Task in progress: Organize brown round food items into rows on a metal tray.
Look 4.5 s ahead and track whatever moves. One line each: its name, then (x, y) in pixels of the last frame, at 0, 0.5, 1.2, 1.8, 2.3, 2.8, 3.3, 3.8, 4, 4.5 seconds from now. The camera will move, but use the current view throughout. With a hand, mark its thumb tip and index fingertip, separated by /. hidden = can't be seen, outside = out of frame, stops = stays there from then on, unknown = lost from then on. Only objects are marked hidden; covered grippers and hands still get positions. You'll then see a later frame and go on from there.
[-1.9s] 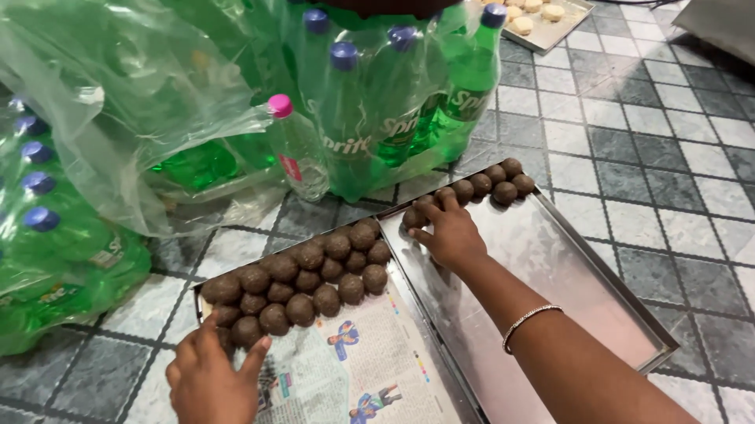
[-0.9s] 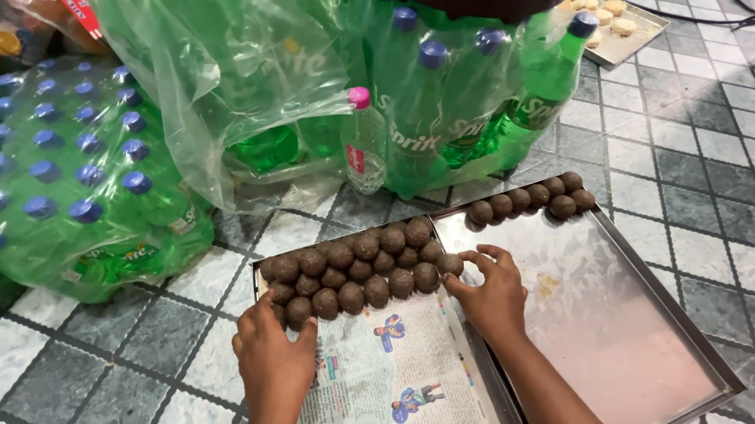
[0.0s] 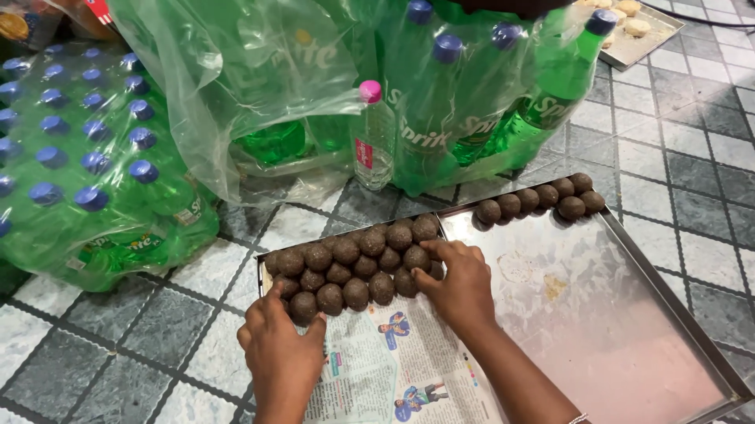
brown round sweet ball: (571, 207) (571, 207) (571, 207) (571, 207) (571, 207) (544, 231) (517, 256) (409, 293) (399, 288) (396, 270)
brown round sweet ball: (591, 201) (591, 201) (588, 203) (583, 212) (583, 223) (577, 226) (552, 238) (499, 279) (499, 287) (502, 286)
left hand: (323, 320)/(274, 284) (317, 316)/(271, 283) (337, 309)/(314, 278) (426, 296)/(428, 271) (559, 243)/(583, 209) (548, 235)/(550, 230) (507, 267)/(518, 255) (419, 312)/(406, 281) (411, 310)/(390, 274) (408, 292)/(395, 258)
right hand: (415, 273)/(425, 245) (488, 256)/(499, 224) (566, 220)/(578, 197) (557, 227)/(577, 201) (574, 236)/(580, 208) (570, 239)/(575, 212) (553, 250)/(551, 227) (501, 299)/(493, 269) (503, 305)/(494, 274) (507, 307)/(500, 275)

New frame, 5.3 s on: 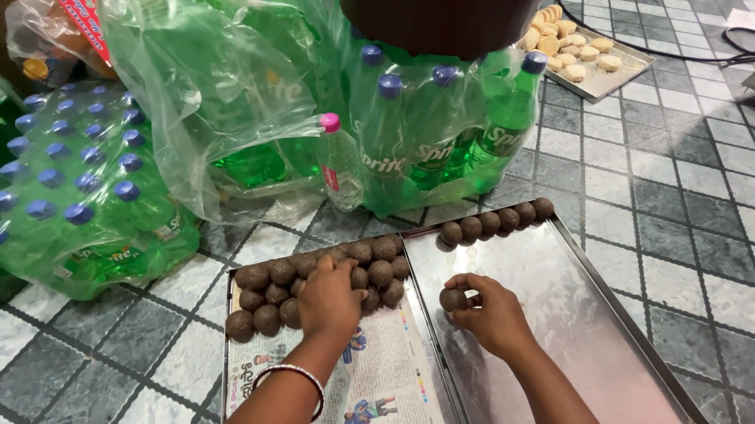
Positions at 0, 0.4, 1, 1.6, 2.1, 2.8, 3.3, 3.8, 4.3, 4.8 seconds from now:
brown round sweet ball: (453, 299) (452, 300) (429, 308) (325, 282) (329, 283) (338, 282) stops
brown round sweet ball: (451, 233) (451, 233) (451, 233) (451, 233) (451, 233) (446, 234) (452, 244) (450, 257) (439, 289) (504, 267)
left hand: (364, 295)/(351, 263) (374, 288)/(352, 265) (319, 327)/(310, 303) (293, 323)/(284, 297) (296, 321)/(286, 295) (297, 309)/(293, 303) (292, 311)/(274, 279) (297, 316)/(290, 304) (420, 322)/(419, 280) (466, 248)/(473, 217)
right hand: (454, 320)/(450, 289) (453, 320)/(449, 289) (430, 327)/(427, 296) (327, 304)/(328, 280) (337, 297)/(346, 271) (445, 254)/(451, 221) (454, 268)/(447, 235) (443, 269)/(444, 247) (437, 305)/(437, 272) (497, 277)/(512, 257)

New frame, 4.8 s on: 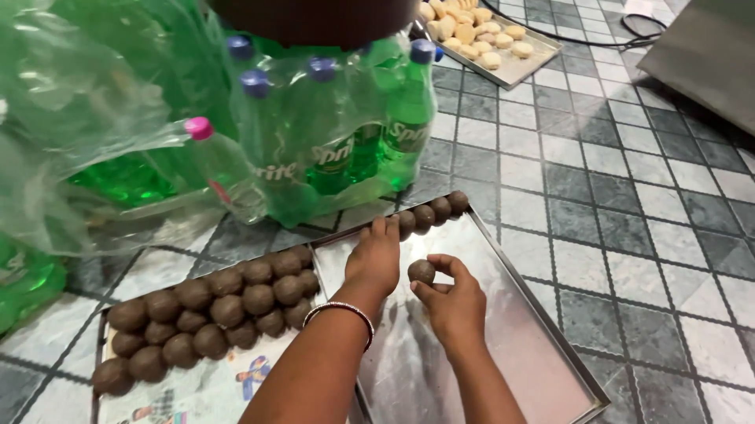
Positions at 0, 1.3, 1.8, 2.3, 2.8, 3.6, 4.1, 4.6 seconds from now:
brown round sweet ball: (421, 273) (390, 292) (378, 311) (252, 362) (203, 345) (187, 345) (177, 345) (177, 345)
brown round sweet ball: (387, 227) (206, 322) (206, 322) (205, 328) stops
left hand: (385, 256)/(391, 222) (226, 334)/(201, 308) (223, 338)/(194, 302) (206, 372)/(203, 328) (187, 378)/(179, 338) (180, 354)/(158, 317) (366, 281)/(373, 268) (413, 262)/(419, 222)
right hand: (412, 287)/(427, 263) (383, 310)/(391, 279) (373, 331)/(377, 297) (243, 387)/(243, 347) (185, 381)/(186, 346) (259, 341)/(250, 330) (396, 271)/(396, 257) (426, 253)/(427, 214)

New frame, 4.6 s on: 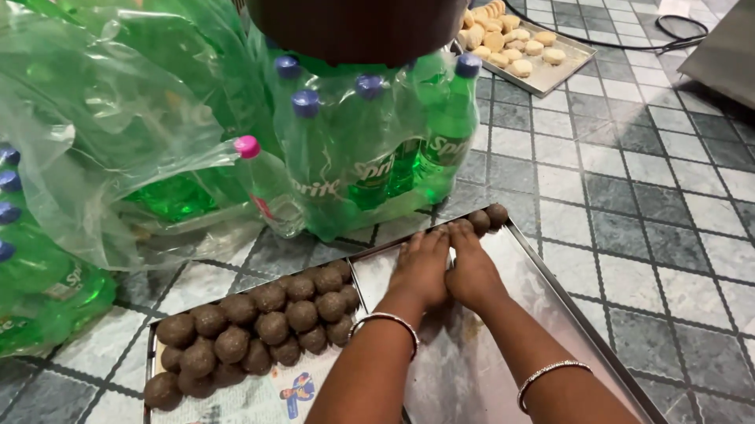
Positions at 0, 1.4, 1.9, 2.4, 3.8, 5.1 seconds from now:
brown round sweet ball: (198, 358) (198, 358) (198, 358) (207, 362) (216, 354) (216, 354)
brown round sweet ball: (442, 233) (313, 353) (165, 382) (176, 362) stops
left hand: (439, 273)/(445, 231) (323, 363)/(310, 330) (175, 398)/(156, 365) (184, 376)/(168, 346) (247, 404)/(235, 394) (266, 422)/(298, 393)
right hand: (452, 264)/(452, 223) (328, 357)/(324, 329) (250, 382)/(247, 360) (208, 392)/(210, 361) (320, 382)/(338, 343) (337, 356)/(357, 322)

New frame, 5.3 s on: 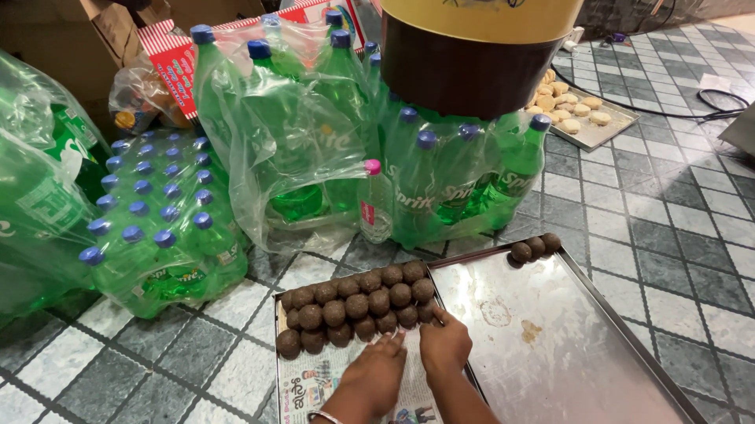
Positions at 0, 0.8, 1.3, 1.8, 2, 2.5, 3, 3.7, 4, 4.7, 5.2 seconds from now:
brown round sweet ball: (520, 252) (520, 252) (520, 252) (522, 248) (519, 244) (524, 269) (513, 305) (434, 279) (393, 285) (402, 277) (395, 281)
brown round sweet ball: (536, 247) (536, 247) (536, 247) (536, 247) (534, 239) (537, 265) (529, 301) (473, 281) (419, 279) stops
brown round sweet ball: (551, 243) (551, 243) (551, 243) (550, 240) hidden hidden hidden hidden (519, 311) stops
left hand: (395, 364)/(404, 344) (431, 376)/(422, 351) (501, 292)/(496, 282) (520, 281)/(524, 246) (519, 279)/(527, 245) (511, 281)/(513, 264) (509, 313)/(507, 295) (443, 289)/(430, 261) (399, 296)/(388, 266) (394, 290)/(390, 275) (389, 301)/(387, 282)
right hand: (425, 328)/(435, 307) (518, 275)/(526, 257) (534, 271)/(542, 243) (546, 270)/(539, 239) (541, 265)/(540, 232) (528, 282)/(523, 259) (526, 314)/(515, 298) (470, 294)/(469, 272) (416, 293)/(419, 267) (472, 264)/(472, 229) (511, 286)/(510, 262)

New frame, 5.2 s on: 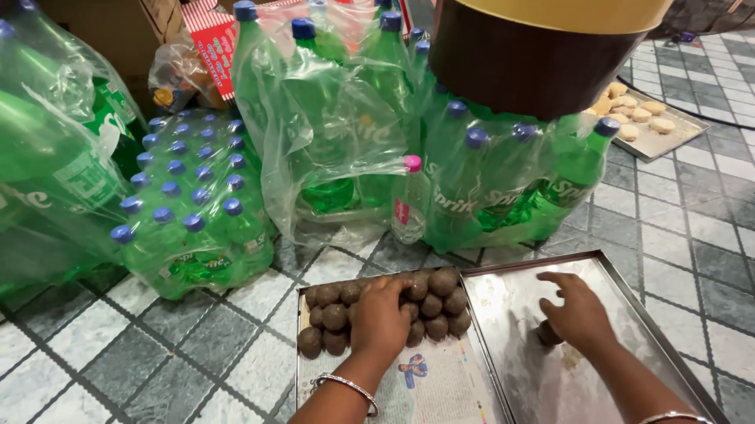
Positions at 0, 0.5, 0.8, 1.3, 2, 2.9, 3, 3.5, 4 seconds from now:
brown round sweet ball: (549, 333) (549, 333) (543, 330) (527, 323) hidden (392, 294) stops
left hand: (406, 308)/(406, 286) (403, 325)/(404, 281) (373, 338)/(381, 294) (363, 357)/(376, 302) (365, 362)/(374, 305) (365, 361)/(373, 304) (363, 362)/(374, 306) (342, 369)/(317, 305) (351, 374)/(324, 310)
right hand: (541, 302)/(542, 276) (474, 325)/(458, 261) (537, 326)/(543, 295) (523, 336)/(520, 314) (393, 309)/(390, 283) (575, 340)/(588, 286) (623, 344)/(630, 302) (563, 387)/(565, 358) (548, 390)/(537, 366)

